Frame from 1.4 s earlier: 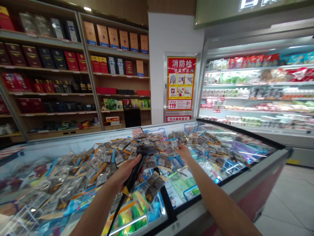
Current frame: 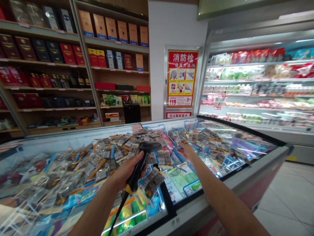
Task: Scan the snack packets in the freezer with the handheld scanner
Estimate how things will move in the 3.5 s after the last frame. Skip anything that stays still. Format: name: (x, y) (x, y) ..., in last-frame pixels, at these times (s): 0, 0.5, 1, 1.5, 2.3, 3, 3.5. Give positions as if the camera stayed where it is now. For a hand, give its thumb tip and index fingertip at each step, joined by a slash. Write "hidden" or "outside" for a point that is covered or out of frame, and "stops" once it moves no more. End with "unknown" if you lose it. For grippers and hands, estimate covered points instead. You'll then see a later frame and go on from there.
black and yellow handheld barcode scanner: (141, 161) (140, 159) (140, 157) (142, 158) (147, 159) (144, 160) (140, 158)
clear snack packet with orange trim: (179, 138) (179, 139) (178, 139) (178, 140) (178, 141) (198, 139) (203, 142)
left hand: (144, 152)/(146, 161) (142, 150)/(147, 158) (140, 147)/(147, 156) (142, 148)/(150, 155) (148, 147)/(153, 157) (145, 151)/(149, 159) (141, 149)/(145, 156)

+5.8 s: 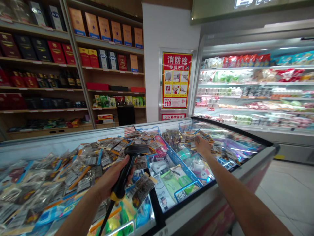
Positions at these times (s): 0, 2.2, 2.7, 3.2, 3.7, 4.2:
clear snack packet with orange trim: hidden hidden (165, 145) (171, 144) (176, 143) hidden

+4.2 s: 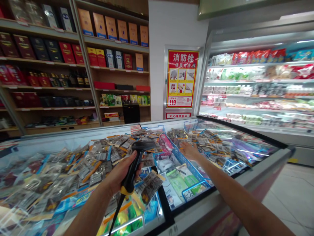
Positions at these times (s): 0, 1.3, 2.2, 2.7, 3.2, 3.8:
black and yellow handheld barcode scanner: (134, 164) (120, 175) (139, 165) (138, 158) (139, 153) (130, 154)
clear snack packet with orange trim: (150, 186) (165, 169) (174, 144) (175, 143) (187, 138) hidden
left hand: (137, 152)/(141, 161) (126, 160)/(128, 173) (141, 153)/(145, 163) (140, 147)/(144, 155) (143, 139)/(145, 148) (134, 141)/(137, 151)
right hand: (180, 149)/(179, 146) (168, 166)/(169, 160) (174, 147)/(172, 143) (176, 145)/(176, 140) (188, 141)/(187, 137) (163, 143)/(163, 148)

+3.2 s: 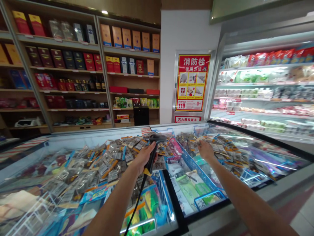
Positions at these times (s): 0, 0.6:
black and yellow handheld barcode scanner: (152, 154) (144, 155)
left hand: (156, 141)/(157, 150) (148, 143)/(150, 152)
right hand: (199, 145)/(198, 141) (173, 146)/(174, 151)

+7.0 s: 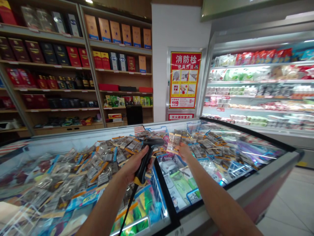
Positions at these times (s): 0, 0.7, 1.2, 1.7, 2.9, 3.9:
black and yellow handheld barcode scanner: (146, 158) (146, 158) (143, 157) (137, 155) (147, 159) (145, 158)
clear snack packet with orange trim: hidden hidden hidden (158, 139) (171, 144) (193, 136)
left hand: (149, 146)/(151, 159) (149, 145)/(151, 157) (145, 144)/(149, 153) (140, 142)/(143, 152) (149, 146)/(153, 156) (148, 146)/(153, 152)

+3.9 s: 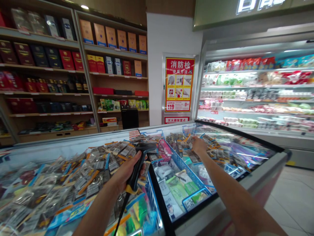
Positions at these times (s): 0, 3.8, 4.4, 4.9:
black and yellow handheld barcode scanner: (138, 165) (143, 168) (134, 164) (133, 162)
left hand: (142, 152)/(147, 159) (147, 153)/(150, 163) (137, 151)/(141, 158) (136, 149)/(141, 157)
right hand: (194, 142)/(191, 138) (193, 140)/(196, 133) (204, 140)/(204, 137) (157, 152)/(154, 147)

